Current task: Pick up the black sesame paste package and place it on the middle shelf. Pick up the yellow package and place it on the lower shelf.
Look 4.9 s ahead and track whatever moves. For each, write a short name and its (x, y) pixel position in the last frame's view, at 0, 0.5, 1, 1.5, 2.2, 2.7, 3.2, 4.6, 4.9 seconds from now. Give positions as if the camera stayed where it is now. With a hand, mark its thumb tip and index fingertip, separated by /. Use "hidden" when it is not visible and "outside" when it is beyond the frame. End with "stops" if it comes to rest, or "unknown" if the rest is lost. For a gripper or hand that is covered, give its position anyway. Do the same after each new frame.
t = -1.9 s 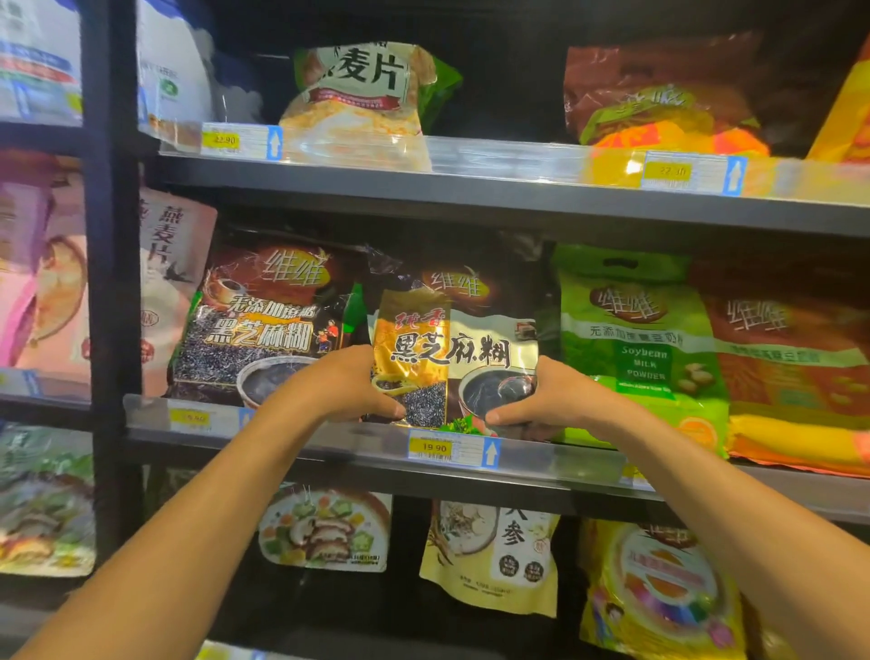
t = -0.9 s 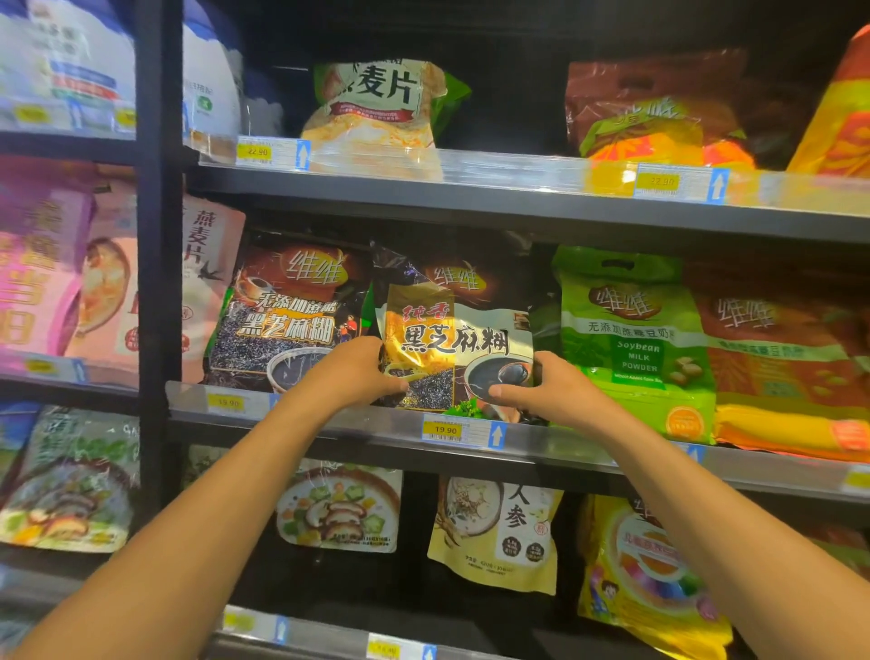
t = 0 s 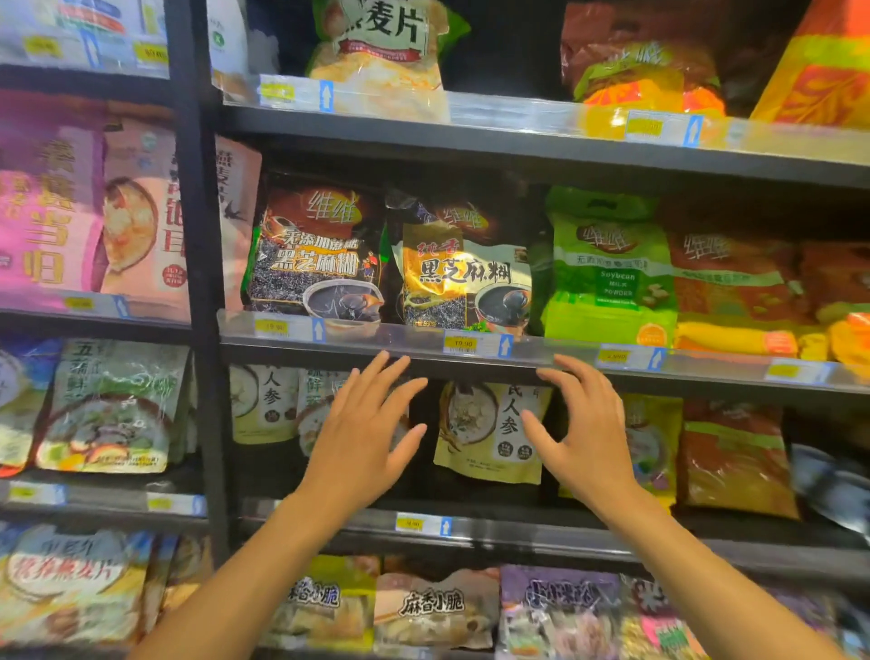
yellow ginseng oatmeal package: (491, 429) (491, 429) (491, 429) (491, 429) (493, 431) (490, 438) (489, 437) (483, 490) (512, 577)
left hand: (422, 432)/(420, 386) (448, 578)/(445, 517) (368, 580)/(361, 520) (398, 509)/(389, 461) (461, 450)/(438, 421) (463, 430)/(458, 434) (470, 417)/(460, 415) (442, 483)/(430, 468) (461, 568)/(456, 542)
right hand: (527, 421)/(542, 386) (562, 588)/(575, 539) (488, 574)/(502, 530) (480, 504)/(503, 464) (514, 457)/(544, 436) (517, 456)/(546, 438) (510, 450)/(522, 439) (533, 542)/(540, 523) (563, 650)/(560, 618)

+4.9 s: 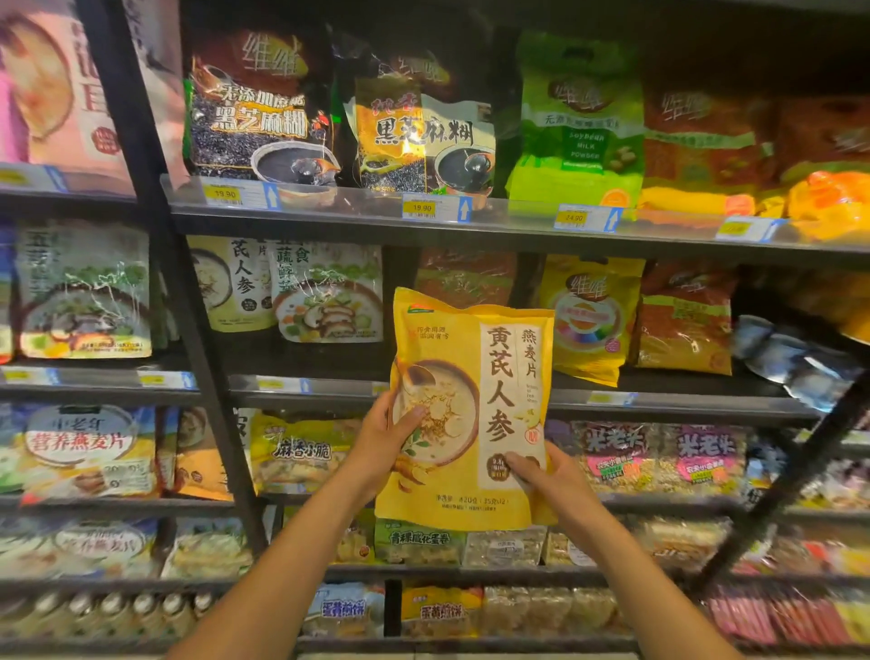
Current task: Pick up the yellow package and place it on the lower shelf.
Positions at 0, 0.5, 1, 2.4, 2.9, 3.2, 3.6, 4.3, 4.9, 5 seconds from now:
yellow ginseng oatmeal package: (466, 411) (502, 502) (400, 528) outside (25, 337) (68, 307) (105, 293) (172, 297) stops
left hand: (423, 407)/(419, 389) (440, 504)/(426, 470) (336, 543)/(318, 506) outside outside/(0, 332) (48, 308)/(62, 299) (97, 286)/(74, 302) (152, 304)/(156, 307) (150, 338)/(133, 334) (154, 336)/(134, 335)
right hand: (505, 459)/(507, 441) (547, 560)/(549, 524) (454, 569)/(456, 528) (33, 465)/(72, 418) (82, 388)/(113, 357) (102, 354)/(135, 329) (127, 332)/(169, 306) (169, 340)/(235, 330) (173, 348)/(235, 332) (178, 345)/(240, 332)

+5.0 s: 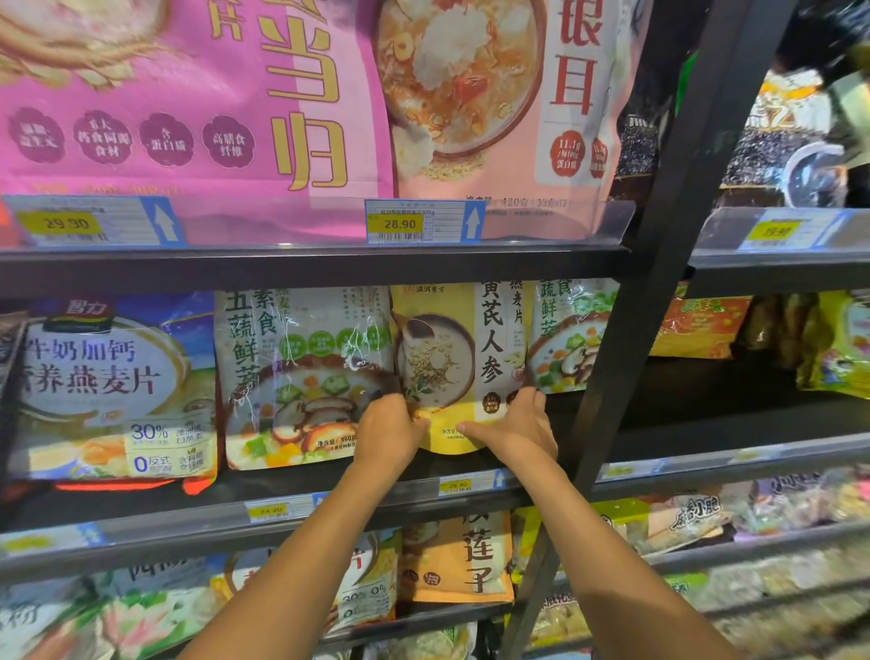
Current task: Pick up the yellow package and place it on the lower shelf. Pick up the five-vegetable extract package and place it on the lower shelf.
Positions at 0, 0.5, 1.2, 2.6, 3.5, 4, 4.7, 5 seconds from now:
left hand: (425, 418)/(404, 422) (430, 407)/(416, 417) (437, 401)/(429, 413) (667, 651)/(628, 541) (711, 444)/(667, 380) (615, 397)/(566, 378) (569, 376)/(536, 354) (577, 371)/(549, 364)
right hand: (458, 426)/(519, 396) (456, 409)/(513, 390) (462, 412)/(503, 382) outside/(768, 590) (776, 453)/(787, 408) (677, 397)/(679, 377) (641, 371)/(633, 347) (645, 376)/(634, 347)

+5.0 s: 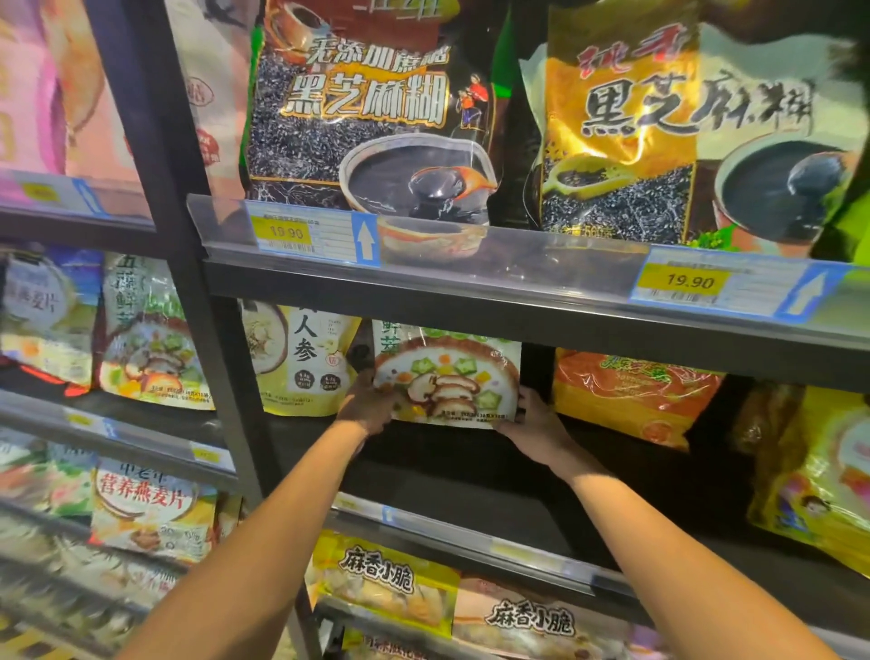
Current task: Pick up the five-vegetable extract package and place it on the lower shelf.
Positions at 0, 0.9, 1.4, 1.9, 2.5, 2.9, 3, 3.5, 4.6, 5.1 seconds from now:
green and white five-vegetable package: (446, 370) (464, 392) (470, 393) (474, 411) (400, 553) outside outside outside outside (44, 339)
left hand: (400, 394)/(386, 380) (429, 449)/(414, 418) (419, 434)/(404, 409) (406, 457)/(395, 439) outside/(321, 578) outside outside outside outside (25, 406)/(29, 366)
right hand: (492, 426)/(509, 392) (513, 404)/(523, 391) (517, 383)/(520, 371) (536, 410)/(553, 417) (473, 619)/(499, 567) outside outside outside outside/(89, 388) (79, 347)/(146, 351)

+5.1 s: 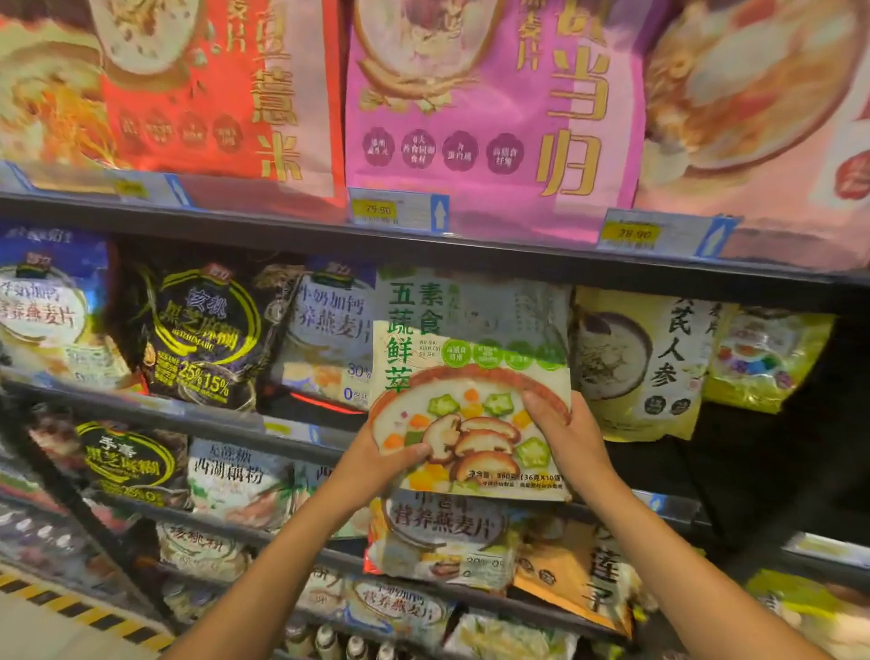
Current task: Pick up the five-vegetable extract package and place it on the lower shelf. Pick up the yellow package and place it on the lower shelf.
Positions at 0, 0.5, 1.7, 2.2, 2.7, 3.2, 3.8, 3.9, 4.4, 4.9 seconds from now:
green and white five-vegetable package: (470, 382) (488, 359) (487, 371) (486, 371) (468, 367) stops
left hand: (426, 453)/(418, 408) (443, 410)/(428, 364) (447, 436)/(422, 402) (428, 442)/(403, 403) (462, 519)/(418, 432) outside/(741, 635) outside outside outside outside
right hand: (528, 393)/(537, 386) (541, 367)/(546, 407) (528, 410)/(547, 398) (537, 430)/(574, 405) (626, 565)/(659, 505) outside outside outside outside outside

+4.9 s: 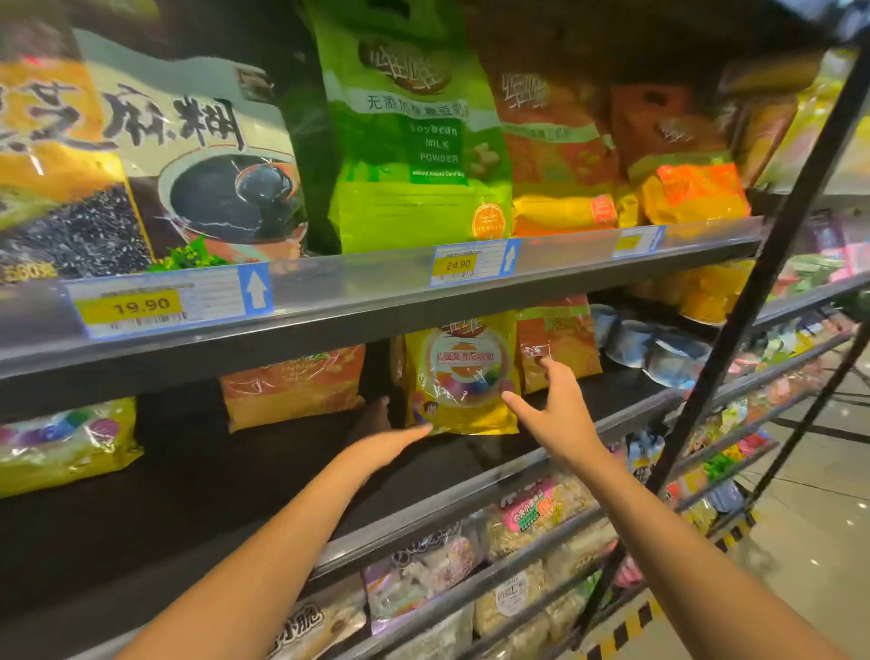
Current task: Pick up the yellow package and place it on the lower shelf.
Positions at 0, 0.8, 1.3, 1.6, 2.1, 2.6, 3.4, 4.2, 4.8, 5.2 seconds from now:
yellow Weiwei package with rainbow circle: (464, 370) (465, 369) (454, 371) (422, 387) (304, 461) (35, 609) outside (35, 457) (46, 456) (32, 459)
left hand: (431, 425)/(386, 395) (447, 412)/(426, 408) (438, 411)/(409, 406) (403, 436)/(361, 440) (253, 562)/(235, 557) outside outside outside outside outside
right hand: (505, 396)/(537, 368) (495, 361)/(508, 338) (491, 361)/(501, 338) (470, 378)/(485, 388) (346, 437)/(359, 425) (90, 597)/(142, 526) outside/(100, 531) (68, 490)/(93, 412) (80, 474)/(118, 412) (80, 489)/(137, 405)

